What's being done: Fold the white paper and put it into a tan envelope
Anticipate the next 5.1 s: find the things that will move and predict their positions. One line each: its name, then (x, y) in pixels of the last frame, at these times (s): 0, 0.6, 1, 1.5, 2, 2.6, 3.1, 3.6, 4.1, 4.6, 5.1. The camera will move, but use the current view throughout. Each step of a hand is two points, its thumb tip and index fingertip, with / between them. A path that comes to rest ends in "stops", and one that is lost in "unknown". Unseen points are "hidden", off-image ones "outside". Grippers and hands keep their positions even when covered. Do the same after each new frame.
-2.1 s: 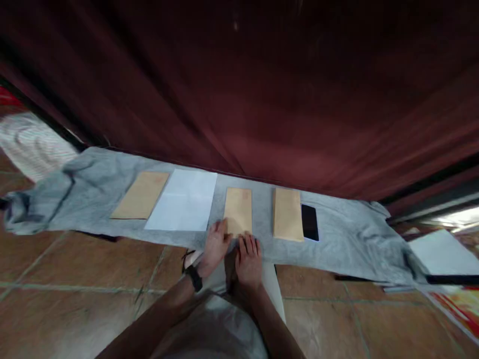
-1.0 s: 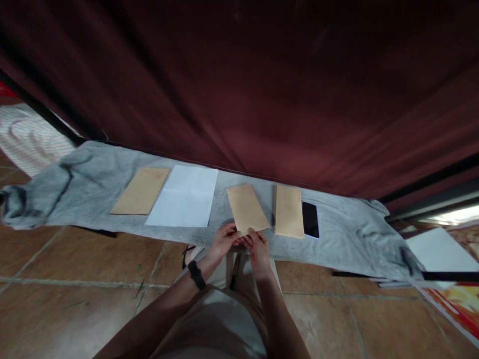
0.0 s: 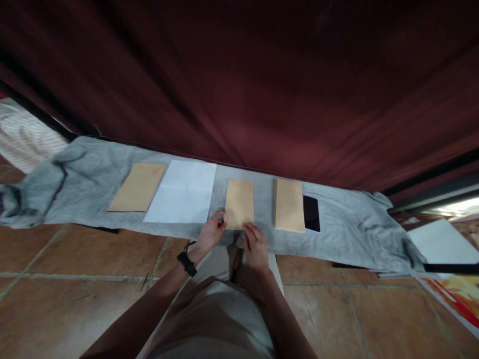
left hand: (225, 224)/(227, 215) (238, 243)/(242, 230) (238, 247)/(243, 232) (236, 247)/(239, 232) (238, 250)/(239, 232) (238, 250)/(242, 231) (240, 248)/(240, 231) (242, 225)/(247, 218) (240, 221)/(235, 218) (227, 234)/(227, 233) (241, 247)/(245, 229)
right hand: (247, 237)/(243, 228) (244, 244)/(240, 229) (246, 244)/(244, 230) (247, 243)/(245, 230) (249, 242)/(247, 229) (250, 242)/(248, 229) (252, 229)/(252, 225) (252, 221)/(251, 217) (251, 229)/(252, 221) unknown

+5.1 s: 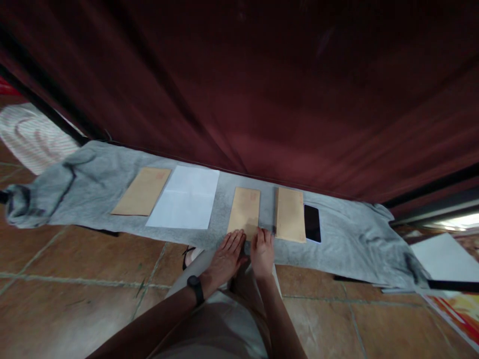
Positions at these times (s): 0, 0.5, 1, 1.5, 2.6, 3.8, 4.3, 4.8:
tan envelope: (244, 212) (244, 211) (245, 212) (246, 208) (246, 213) (246, 212) (259, 205) (248, 217)
left hand: (241, 255)/(246, 237) (235, 254)/(240, 238) (238, 245)/(241, 229) (261, 222)/(264, 212) (236, 256)/(237, 238) (240, 231)/(235, 220) (251, 236)/(249, 229) (245, 241)/(244, 237)
right hand: (255, 237)/(253, 229) (244, 254)/(242, 238) (244, 254)/(242, 239) (243, 253)/(243, 238) (246, 255)/(246, 239) (248, 248)/(249, 231) (261, 236)/(258, 234) (258, 239)/(258, 241)

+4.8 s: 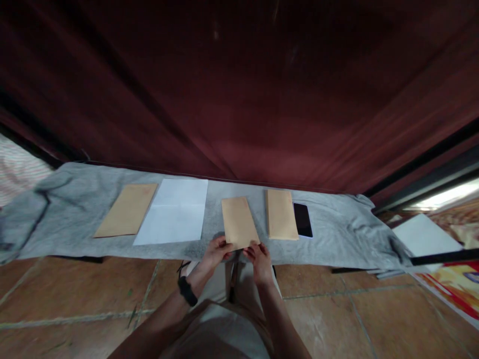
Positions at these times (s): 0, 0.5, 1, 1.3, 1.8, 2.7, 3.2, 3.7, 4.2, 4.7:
tan envelope: (239, 222) (241, 205) (234, 222) (233, 223) (232, 225) (232, 222) stops
left hand: (239, 246)/(237, 242) (233, 232)/(234, 233) (231, 230)/(228, 235) (217, 220)/(212, 225) (212, 225)/(207, 221) (245, 253)/(252, 249) (226, 260)/(237, 252) (238, 267)/(242, 248) (243, 269)/(242, 247) (240, 270)/(242, 248)
right hand: (252, 242)/(252, 245) (253, 241)/(248, 232) (249, 254)/(241, 244) (251, 255)/(241, 246) (252, 247)/(247, 238) (257, 246)/(251, 233) (249, 254)/(243, 242) (249, 253)/(244, 241) (244, 255)/(241, 243) (243, 257)/(241, 243)

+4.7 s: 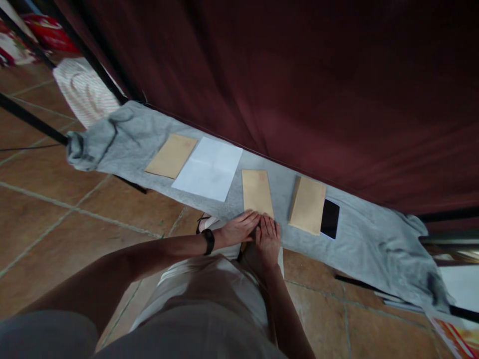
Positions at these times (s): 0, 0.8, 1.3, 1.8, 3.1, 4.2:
tan envelope: (257, 193) (257, 194) (258, 192) (259, 192) (268, 198) (268, 194)
left hand: (253, 239)/(261, 221) (243, 233)/(252, 220) (240, 225)/(250, 221) unknown
right hand: (259, 229)/(260, 216) (265, 229)/(269, 217) (255, 230)/(256, 218) (256, 227)/(257, 216) (277, 219)/(272, 226) (261, 234)/(262, 220)

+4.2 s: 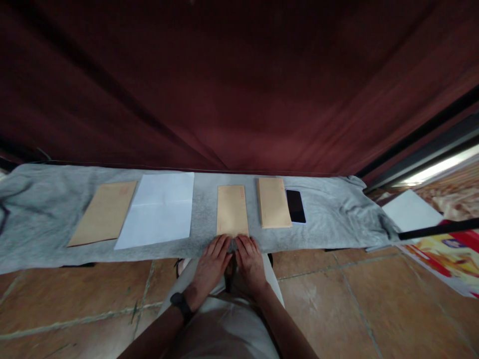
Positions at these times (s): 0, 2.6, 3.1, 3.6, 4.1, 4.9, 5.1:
tan envelope: (232, 210) (232, 213) (233, 214) (231, 211) (232, 212) (226, 198) (226, 191)
left hand: (229, 255)/(231, 240) (224, 256)/(232, 241) (228, 256)/(232, 239) (232, 254)/(235, 239) (223, 255)/(224, 240) (224, 228)/(230, 222) (216, 212)/(214, 213)

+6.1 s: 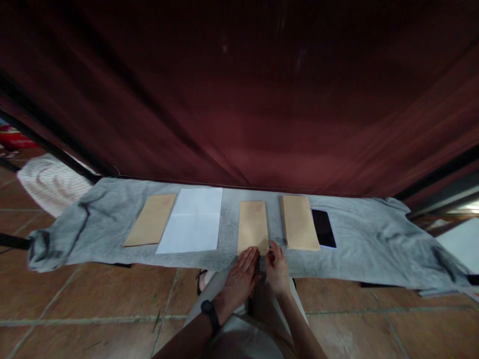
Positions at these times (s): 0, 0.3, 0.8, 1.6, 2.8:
tan envelope: (253, 226) (253, 226) (253, 226) (258, 222) (266, 227)
left hand: (254, 272)/(260, 254) (249, 273)/(257, 254) (245, 269)/(243, 252) (256, 247)/(253, 234) (264, 256)/(261, 245)

